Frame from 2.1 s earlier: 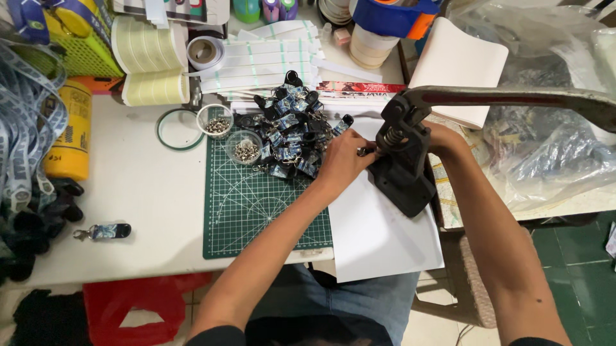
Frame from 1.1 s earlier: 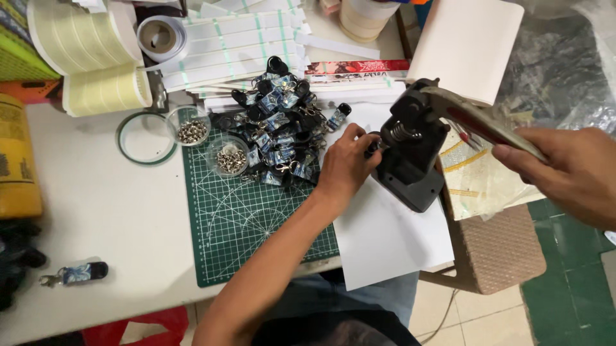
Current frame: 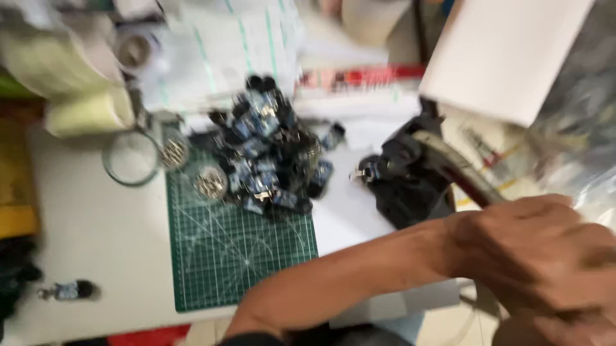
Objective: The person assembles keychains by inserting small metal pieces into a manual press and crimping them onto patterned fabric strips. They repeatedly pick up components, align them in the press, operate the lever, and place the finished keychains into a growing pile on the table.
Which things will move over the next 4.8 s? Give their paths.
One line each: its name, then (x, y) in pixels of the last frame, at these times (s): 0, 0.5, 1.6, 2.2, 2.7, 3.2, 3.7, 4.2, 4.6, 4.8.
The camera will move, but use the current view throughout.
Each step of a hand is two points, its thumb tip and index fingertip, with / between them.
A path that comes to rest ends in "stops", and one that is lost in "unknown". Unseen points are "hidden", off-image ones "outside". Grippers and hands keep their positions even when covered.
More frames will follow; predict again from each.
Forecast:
hand press with long metal lever: (470, 176) (532, 81) (495, 48) stops
patterned fabric keychain: (372, 171) (372, 171) (277, 92) hidden hidden hidden hidden hidden hidden hidden
patterned fabric keychain: (67, 290) (67, 290) (67, 290) (67, 290) (88, 267) (177, 218) (190, 214) (207, 210) (216, 212) (218, 214)
small silver rivet: hidden hidden hidden hidden hidden hidden (245, 191) (239, 202) (238, 204) (238, 207)
left hand: (614, 327)/outside (353, 118)/(359, 89) (287, 97)/(275, 74) (113, 221)/(100, 202) (107, 252)/(93, 247) (189, 218)/(182, 197) (202, 208)/(201, 195) (216, 207)/(216, 192) (229, 212)/(225, 193) (231, 212)/(226, 193)
right hand: (524, 238)/(519, 231) (555, 74)/(550, 53) (495, 282)/(481, 248) (313, 213)/(311, 196) (232, 147)/(230, 144) (229, 137)/(228, 134) (256, 192)/(249, 184) (249, 198)/(241, 191) (244, 206)/(241, 201) (241, 206)/(240, 201)

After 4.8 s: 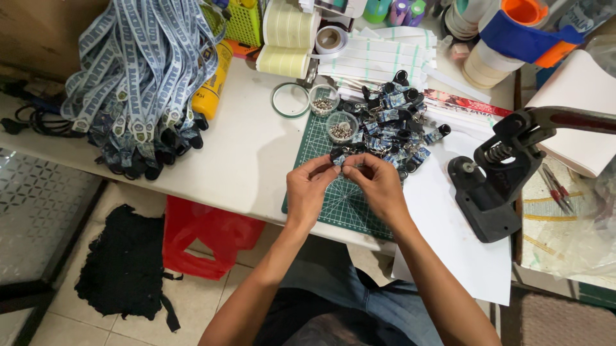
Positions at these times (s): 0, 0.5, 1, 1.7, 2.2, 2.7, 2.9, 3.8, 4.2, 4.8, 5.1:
patterned fabric keychain: (339, 159) (341, 164) (341, 163) (300, 146) (298, 150) (303, 146) (310, 142) (356, 152) (378, 162) (419, 166) (451, 149)
small silver rivet: hidden hidden hidden hidden hidden (326, 90) (326, 149) (361, 161) (381, 169) hidden hidden
left hand: (337, 169)/(336, 157) (339, 171)/(336, 159) (337, 169)/(336, 159) (297, 151)/(301, 148) (295, 157)/(300, 153) (298, 153)/(304, 148) (307, 151)/(311, 145) (356, 163)/(353, 155) (378, 170)/(376, 161) (416, 171)/(417, 164) (439, 152)/(442, 143)
right hand: (345, 168)/(344, 166) (346, 170)/(345, 170) (345, 168)/(348, 165) (325, 109)/(323, 104) (331, 109)/(331, 108) (329, 95)/(328, 91) (331, 146)/(329, 142) (365, 162)/(364, 161) (385, 172)/(382, 164) (456, 182)/(451, 172) (552, 153)/(543, 146)

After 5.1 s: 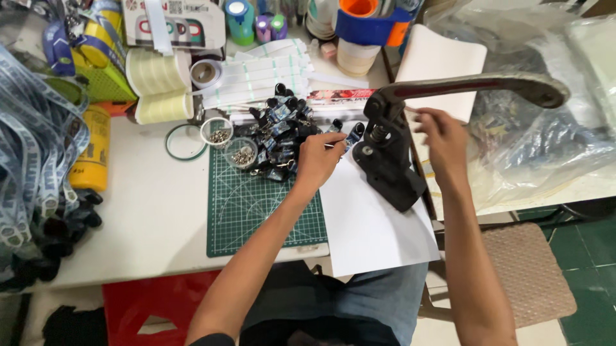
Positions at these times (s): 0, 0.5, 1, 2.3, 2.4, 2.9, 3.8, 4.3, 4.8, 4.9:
hand press with long metal lever: (467, 84) (467, 84) (467, 84) (476, 138) (469, 144) (435, 135) (416, 110) (469, 83) stops
patterned fabric keychain: (353, 136) (361, 147) (362, 154) (369, 160) (369, 160) (365, 149) (365, 149) (361, 151) (355, 126) (346, 113)
left hand: (342, 143)/(342, 134) (358, 149)/(359, 143) (367, 159)/(366, 148) (373, 164)/(369, 152) (373, 164)/(369, 151) (573, 223)/(564, 148) (449, 153)/(466, 120) (368, 158)/(365, 146) (353, 132)/(348, 133) (342, 126)/(336, 119)
right hand: (425, 115)/(419, 111) (380, 143)/(379, 132) (383, 134)/(383, 136) (491, 161)/(498, 168) (483, 165)/(493, 175) (506, 191)/(493, 183) (458, 159)/(469, 165) (503, 24)/(511, 14) (588, 162)/(569, 130) (544, 183)/(520, 155)

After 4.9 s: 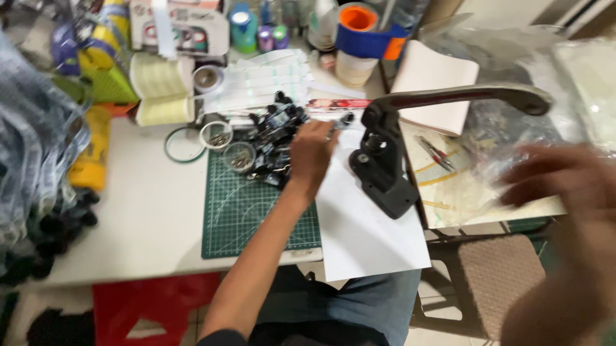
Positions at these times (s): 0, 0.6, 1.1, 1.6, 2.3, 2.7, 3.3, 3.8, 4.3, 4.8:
large bunch of patterned keychains: (279, 125) (279, 125) (295, 133) (303, 130) (314, 132) (328, 116) (280, 44) (268, 67) (271, 81) (271, 81)
left hand: (338, 134)/(332, 128) (296, 133)/(279, 110) (308, 134)/(286, 98) (303, 122)/(301, 108) (311, 118)/(302, 105) (322, 102)/(312, 88) (271, 11)/(273, 23) (255, 24)/(261, 38) (239, 45)/(243, 43) (300, 191)/(292, 165)
right hand: (524, 192)/(502, 165) (320, 165)/(326, 152) (311, 138)/(322, 132) (303, 127)/(315, 121) (310, 135)/(326, 122) (324, 123)/(341, 104) (276, 38)/(286, 19) (262, 69)/(268, 32) (288, 64)/(291, 53) (294, 153)/(305, 128)

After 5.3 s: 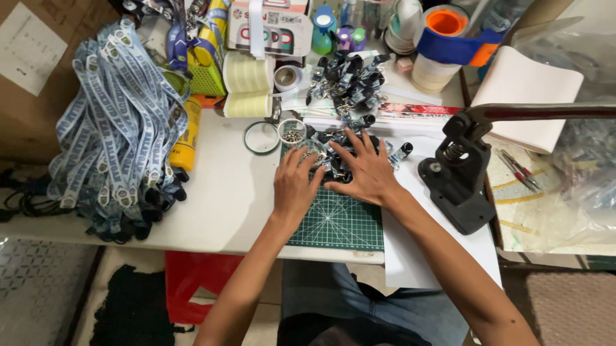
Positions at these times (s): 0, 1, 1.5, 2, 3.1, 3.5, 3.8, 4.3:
handful of patterned keychains: (352, 154) (385, 123) (341, 35) (331, 64) (342, 72) hidden hidden hidden
left hand: (322, 167)/(314, 155) (325, 161)/(319, 149) (330, 162)/(322, 148) (329, 162)/(322, 149) (309, 165)/(309, 150) stops
right hand: (328, 187)/(333, 143) (377, 126)/(380, 109) (342, 52)/(346, 25) (331, 83)/(327, 46) (361, 155)/(352, 128) (324, 178)/(338, 142) (332, 172)/(342, 142) (349, 158)/(353, 140)

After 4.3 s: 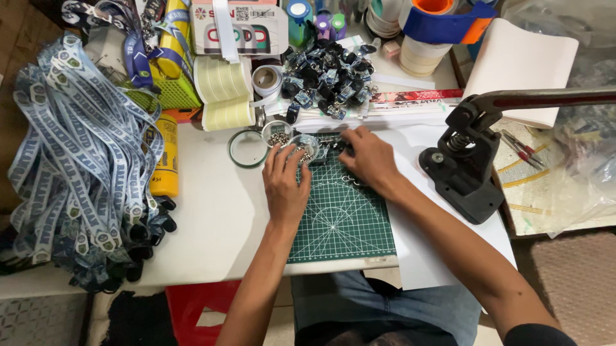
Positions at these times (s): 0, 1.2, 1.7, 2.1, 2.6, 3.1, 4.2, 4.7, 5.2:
handful of patterned keychains: (345, 151) (332, 56) (330, 61) hidden hidden hidden hidden hidden hidden
patterned fabric keychain: hidden (391, 202) (385, 198) (324, 73) hidden hidden hidden hidden hidden
patterned fabric keychain: hidden hidden hidden hidden hidden (330, 110) (338, 98) (343, 21) hidden
right hand: (343, 154)/(345, 135) (334, 70)/(334, 41) (391, 205)/(380, 191) (325, 84)/(325, 70) (319, 111)/(304, 98) (308, 83)/(308, 71) (337, 107)/(335, 91) (338, 39)/(337, 28) (333, 123)/(323, 110)

